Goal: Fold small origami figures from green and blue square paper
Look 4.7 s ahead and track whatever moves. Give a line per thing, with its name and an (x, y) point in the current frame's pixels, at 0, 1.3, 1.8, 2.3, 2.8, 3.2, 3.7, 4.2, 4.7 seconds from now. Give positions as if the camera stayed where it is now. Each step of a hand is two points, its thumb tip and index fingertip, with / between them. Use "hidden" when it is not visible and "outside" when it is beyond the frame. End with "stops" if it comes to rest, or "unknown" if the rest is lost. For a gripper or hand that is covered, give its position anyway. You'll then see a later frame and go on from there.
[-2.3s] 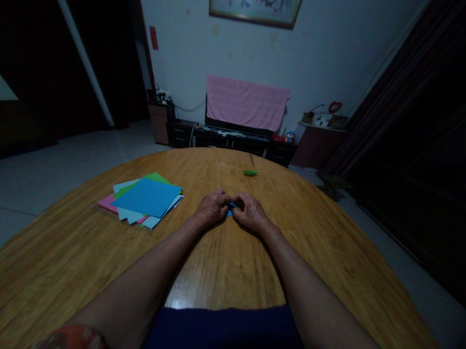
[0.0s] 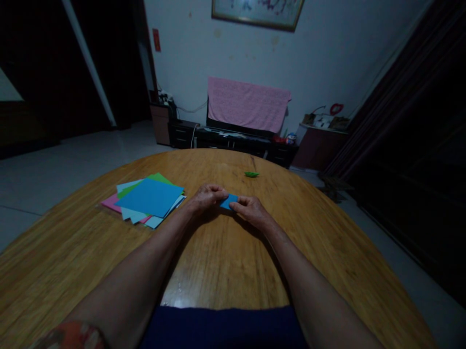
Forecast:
small folded blue origami paper: (229, 202) (233, 192) (230, 193) (230, 198) (227, 201) (227, 207) (227, 211) stops
left hand: (228, 195)/(223, 198) (233, 195)/(225, 202) (229, 191)/(221, 198) (229, 196)/(223, 201) (227, 198)/(220, 202) (225, 203)/(226, 203) (223, 206)/(226, 206) (220, 214)/(223, 214) (226, 207)/(222, 211)
right hand: (230, 204)/(233, 209) (233, 198)/(234, 204) (228, 199)/(233, 206) (234, 198)/(235, 200) (231, 206)/(230, 203) (232, 211)/(229, 208) (233, 213)/(227, 214) (233, 211)/(230, 214) (232, 208)/(233, 213)

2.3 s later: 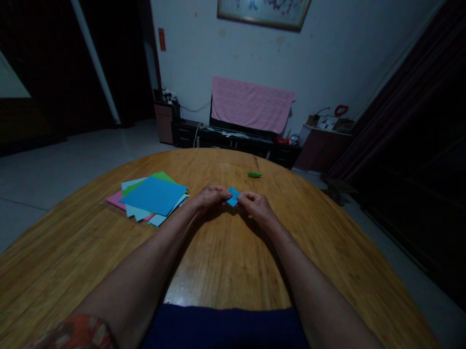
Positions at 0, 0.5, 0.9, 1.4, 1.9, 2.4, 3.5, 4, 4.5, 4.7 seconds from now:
small folded blue origami paper: (233, 198) (230, 201) (230, 207) (230, 211) (230, 209) (230, 211) (229, 209) (233, 202) stops
left hand: (232, 196)/(226, 200) (230, 198)/(223, 202) (227, 202)/(229, 203) (226, 206)/(228, 206) (222, 213)/(225, 214) (228, 207)/(224, 211) (225, 206)/(222, 209) (230, 198)/(224, 206) unknown
right hand: (237, 198)/(238, 200) (234, 206)/(233, 203) (235, 211)/(232, 208) (236, 213)/(230, 214) (235, 211)/(232, 214) (234, 208)/(236, 213) (233, 207)/(236, 209) (234, 202)/(234, 199) (237, 199)/(233, 197) (238, 198)/(235, 196)

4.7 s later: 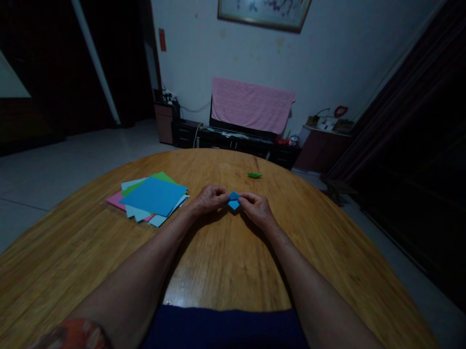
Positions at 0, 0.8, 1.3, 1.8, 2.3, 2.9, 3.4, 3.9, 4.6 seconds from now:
left hand: (235, 196)/(228, 201) (236, 197)/(234, 187) (234, 196)/(234, 196) (236, 193)/(232, 196) (239, 195)/(234, 199) (237, 195)/(235, 195) (232, 191)/(231, 194) (234, 193)/(231, 196) (234, 195)/(232, 197)
right hand: (238, 198)/(235, 197) (245, 193)/(243, 191) (242, 195)/(240, 193) (240, 194)/(239, 188) (241, 195)/(238, 191) (239, 196)/(236, 193) (242, 196)/(242, 193) (241, 197)/(239, 197) (239, 199)/(237, 197)

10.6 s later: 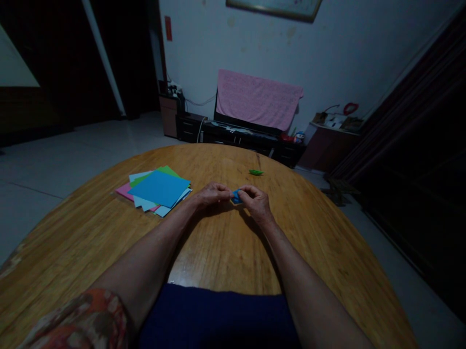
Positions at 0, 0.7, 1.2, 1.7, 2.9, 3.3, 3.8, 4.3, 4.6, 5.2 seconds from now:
small folded blue origami paper: (237, 197) (237, 199) (236, 197) (232, 198) (232, 203) (234, 187) (236, 200) stops
right hand: (239, 192)/(239, 192) (238, 192)/(238, 192) (239, 191)/(239, 192) (236, 196)/(237, 196) (236, 198)/(238, 202) (239, 191)/(238, 192) (241, 202)/(237, 202) (238, 207)/(238, 211) (238, 204)/(236, 208) (239, 203)/(235, 202)

